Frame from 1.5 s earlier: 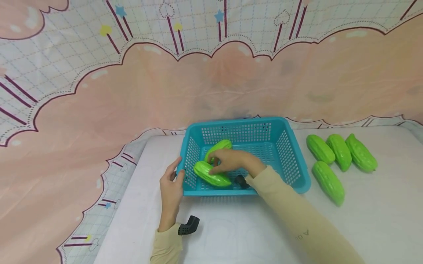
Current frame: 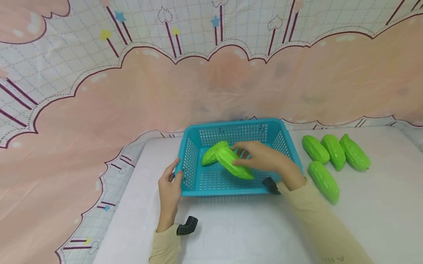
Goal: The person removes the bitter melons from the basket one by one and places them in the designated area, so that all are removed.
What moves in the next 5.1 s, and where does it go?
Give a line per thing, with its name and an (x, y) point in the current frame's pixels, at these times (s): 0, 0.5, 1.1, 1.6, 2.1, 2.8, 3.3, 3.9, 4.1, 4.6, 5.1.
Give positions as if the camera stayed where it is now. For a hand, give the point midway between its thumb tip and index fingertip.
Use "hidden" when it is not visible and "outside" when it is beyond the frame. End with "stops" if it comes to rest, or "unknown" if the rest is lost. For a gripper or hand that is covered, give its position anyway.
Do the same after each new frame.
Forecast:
green bitter melon: (234, 164) (246, 161) (262, 161) (277, 161) (289, 159) (311, 162) (325, 166) (335, 169) (337, 170) (344, 174) (347, 180)
right hand: (227, 158) (241, 157) (258, 155) (274, 155) (287, 154) (311, 155) (323, 159) (332, 162) (334, 163) (342, 167) (345, 172)

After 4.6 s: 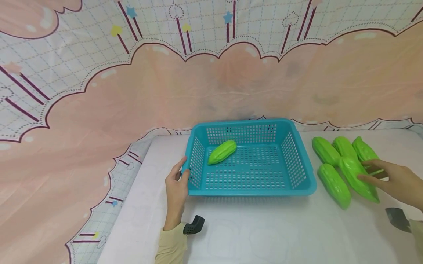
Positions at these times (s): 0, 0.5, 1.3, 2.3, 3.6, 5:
right hand: (355, 171) (358, 176) (358, 177) (348, 161) (301, 148) (264, 144)

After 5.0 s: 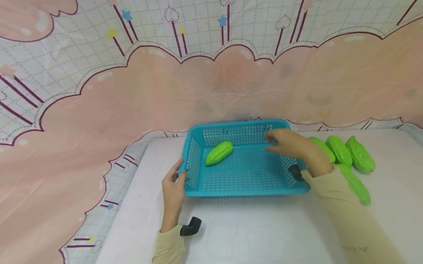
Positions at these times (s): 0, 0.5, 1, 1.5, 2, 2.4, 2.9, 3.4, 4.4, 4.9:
right hand: (260, 145) (252, 145) (237, 145) (224, 147) (214, 149) (210, 151) (210, 153) (208, 153) (208, 152) (215, 151)

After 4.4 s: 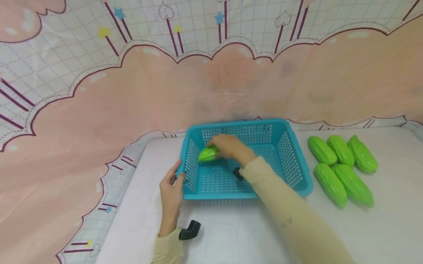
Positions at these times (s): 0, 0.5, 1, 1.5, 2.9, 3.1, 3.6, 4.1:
green bitter melon: (212, 153) (219, 151) (227, 148) (236, 149) (260, 147) (264, 147) (273, 146) (281, 147)
right hand: (206, 153) (214, 151) (223, 149) (232, 148) (257, 148) (261, 148) (270, 148) (277, 147)

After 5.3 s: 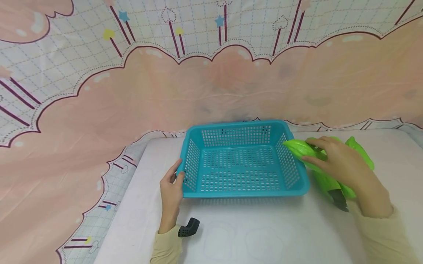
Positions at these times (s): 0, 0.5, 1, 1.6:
green bitter melon: (302, 150) (315, 153) (327, 157) (342, 161)
right hand: (299, 150) (312, 153) (327, 158) (342, 162)

